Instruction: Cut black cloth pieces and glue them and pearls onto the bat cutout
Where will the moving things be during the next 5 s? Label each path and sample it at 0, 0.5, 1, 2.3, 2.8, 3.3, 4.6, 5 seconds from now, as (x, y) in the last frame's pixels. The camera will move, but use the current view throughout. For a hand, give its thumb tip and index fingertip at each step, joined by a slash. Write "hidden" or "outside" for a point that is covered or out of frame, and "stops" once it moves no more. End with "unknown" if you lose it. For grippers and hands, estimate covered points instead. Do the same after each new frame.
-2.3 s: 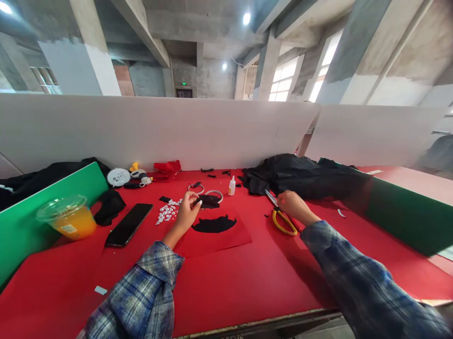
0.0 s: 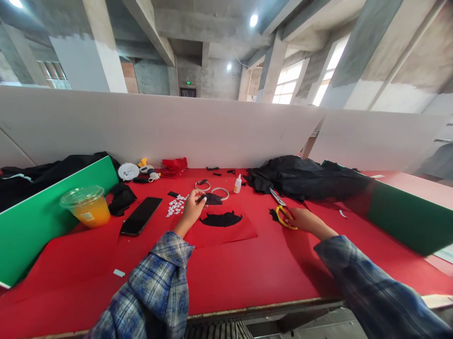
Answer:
scissors with yellow and red handles: (282, 210) (299, 197) (317, 182) (313, 184) (312, 179) (300, 172) (314, 187) (290, 188)
small black cloth piece: (211, 199) (211, 199) (211, 198) (215, 202) (212, 214) (270, 219) (256, 206) (259, 204)
left hand: (208, 197)/(202, 195) (208, 197)/(202, 194) (207, 197)/(202, 194) (210, 198)/(205, 194) (219, 202)/(216, 201) (282, 200)/(270, 192) (269, 198)/(268, 200) (270, 193)/(271, 196)

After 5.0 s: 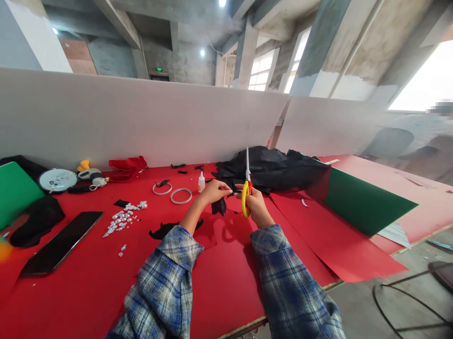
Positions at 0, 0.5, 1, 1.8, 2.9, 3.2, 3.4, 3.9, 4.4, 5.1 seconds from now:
scissors with yellow and red handles: (248, 186) (239, 198) (252, 186) (226, 193) (220, 198) (223, 198) (222, 198) (198, 219) (193, 227) (198, 222)
small black cloth piece: (219, 205) (210, 202) (211, 187) (193, 199) (172, 215) (171, 216) (172, 210) (150, 196) (145, 175) (158, 168)
left hand: (231, 192)/(232, 195) (223, 187)/(223, 188) (213, 174)/(213, 172) (186, 204)/(183, 186) (169, 216)/(170, 212) (170, 221)/(172, 212) (170, 218)/(173, 207) (154, 200)/(145, 196) (152, 181)/(141, 167) (164, 175)/(155, 156)
right hand: (237, 194)/(237, 187) (236, 203)/(239, 201) (241, 183)/(246, 196) (208, 201)/(212, 202) (205, 203)/(208, 210) (209, 202)/(207, 201) (210, 202)/(206, 202) (193, 225)/(198, 238) (189, 235)/(185, 244) (195, 224)/(190, 242)

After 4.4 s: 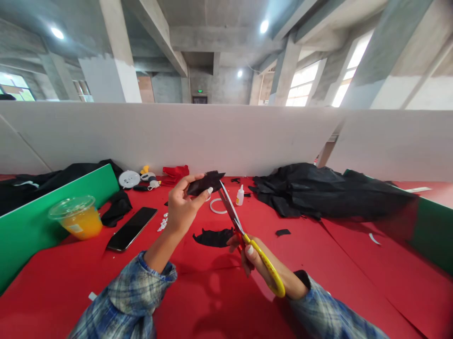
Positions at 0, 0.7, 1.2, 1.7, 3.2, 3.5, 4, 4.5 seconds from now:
small black cloth piece: (206, 183) (218, 178) (218, 178) (215, 177) (219, 181) (220, 181) (218, 181) (221, 184)
left hand: (212, 188)/(203, 176) (223, 184)/(216, 168) (222, 185)/(215, 169) (220, 183)/(213, 168) (225, 189)/(221, 170) (225, 189)/(221, 170) (223, 189)/(220, 170) (226, 192)/(224, 171)
right hand: (247, 244)/(233, 253) (248, 235)/(237, 252) (246, 235)/(244, 256) (241, 235)/(246, 255) (247, 239)/(242, 252) (244, 235)/(245, 252) (244, 233)/(248, 254) (254, 238)/(243, 255)

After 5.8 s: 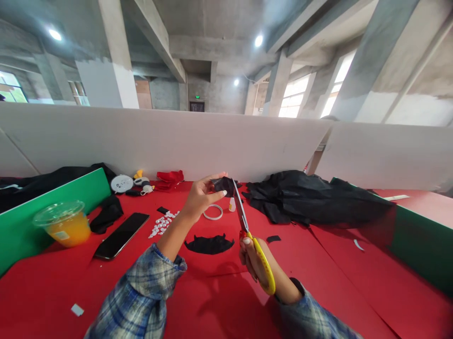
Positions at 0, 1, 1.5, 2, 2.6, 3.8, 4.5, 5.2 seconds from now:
scissors with yellow and red handles: (248, 234) (280, 229) (292, 231) (292, 227) (294, 229) (240, 214) (238, 220) (242, 218)
small black cloth piece: (224, 186) (242, 194) (249, 212) (255, 236) (257, 225) (215, 221) (215, 230) (215, 231)
left hand: (229, 192)/(228, 174) (249, 189)/(249, 182) (251, 214)/(250, 182) (253, 238)/(259, 202) (258, 219)/(259, 210) (212, 222)/(205, 215) stops
right hand: (244, 234)/(245, 261) (280, 224)/(263, 241) (269, 225)/(273, 241) (264, 231)/(277, 235) (268, 227)/(277, 234) (220, 225)/(230, 226) (225, 232)/(230, 232) (223, 229)/(231, 232)

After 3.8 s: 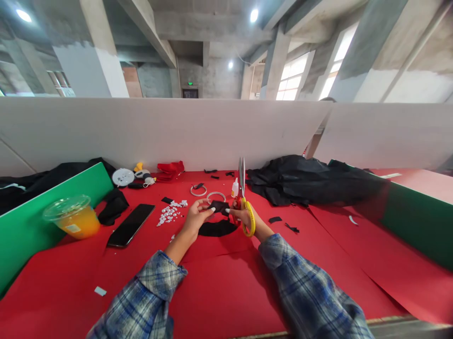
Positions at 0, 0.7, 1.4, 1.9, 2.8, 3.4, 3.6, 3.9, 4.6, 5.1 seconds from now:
scissors with yellow and red handles: (243, 200) (241, 205) (245, 203) (243, 205) (237, 211) (233, 216) stops
small black cloth piece: (219, 207) (220, 216) (220, 216) (224, 214) (211, 191) (202, 167) (206, 170) (209, 170) stops
left hand: (216, 209)/(209, 202) (217, 213)/(212, 204) (216, 211)/(212, 205) (224, 218)/(217, 215) (217, 197)/(219, 180) (208, 178)/(208, 156) (212, 181)/(213, 159) (215, 181)/(215, 159) stops

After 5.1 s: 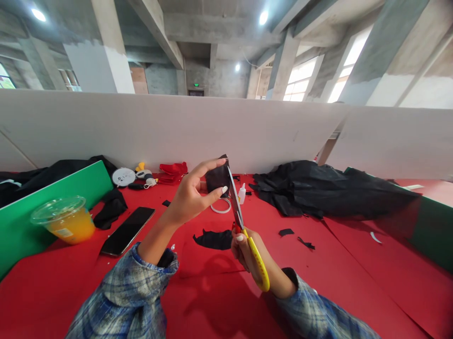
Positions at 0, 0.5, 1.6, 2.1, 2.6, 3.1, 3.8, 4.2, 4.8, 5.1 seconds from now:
small black cloth piece: (218, 176) (217, 175) (213, 178) (211, 178) (211, 177) (215, 179) (209, 177) (211, 178) (212, 177) (207, 174)
left hand: (225, 189)/(226, 163) (225, 189)/(225, 161) (221, 190)/(222, 161) (219, 191)/(220, 161) (218, 190)/(218, 159) (223, 193)/(225, 163) (215, 187)/(220, 160) (216, 189)/(223, 162) (219, 189)/(221, 161) (213, 185)/(214, 157)
right hand: (237, 231)/(236, 252) (237, 231)/(237, 251) (235, 233)/(237, 251) (244, 248)/(232, 257) (244, 253)/(226, 244) (244, 243)/(227, 245) (246, 243)/(230, 259) (245, 242)/(229, 257) (249, 237)/(231, 250) (252, 242)/(229, 251)

